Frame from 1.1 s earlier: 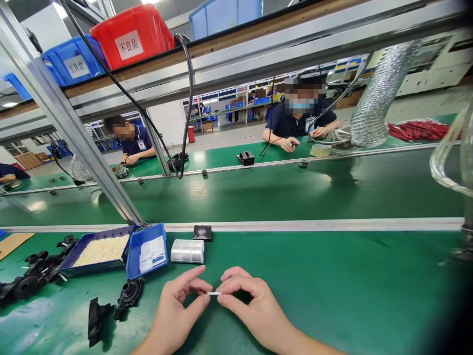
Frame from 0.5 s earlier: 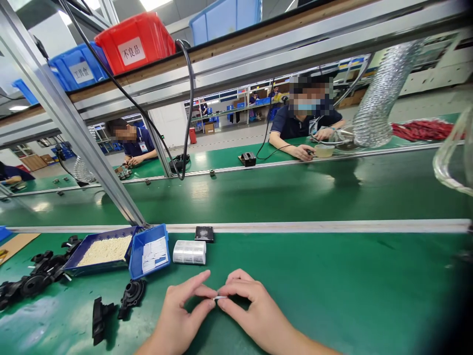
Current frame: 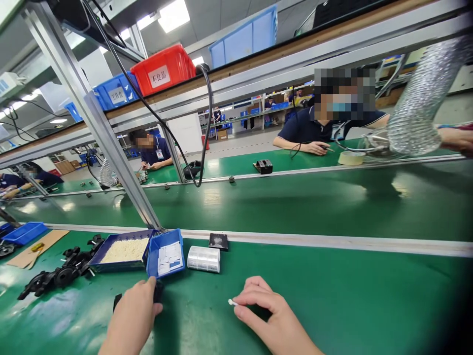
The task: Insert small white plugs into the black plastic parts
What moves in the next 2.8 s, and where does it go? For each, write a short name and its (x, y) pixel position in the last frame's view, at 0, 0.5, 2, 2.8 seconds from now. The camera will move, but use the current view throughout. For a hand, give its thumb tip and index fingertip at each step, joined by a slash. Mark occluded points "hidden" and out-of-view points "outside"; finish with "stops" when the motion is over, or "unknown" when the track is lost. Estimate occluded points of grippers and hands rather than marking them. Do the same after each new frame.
small white plug: (232, 302) (238, 291) (237, 317) hidden
round black plastic part: (156, 292) (221, 329) (231, 311) (234, 307)
left hand: (149, 305)/(154, 292) (217, 348)/(233, 312) (235, 333)/(228, 292) (236, 328)/(225, 281)
right hand: (235, 306)/(233, 313) (240, 295)/(237, 301) (239, 323)/(252, 339) (237, 316)/(250, 329)

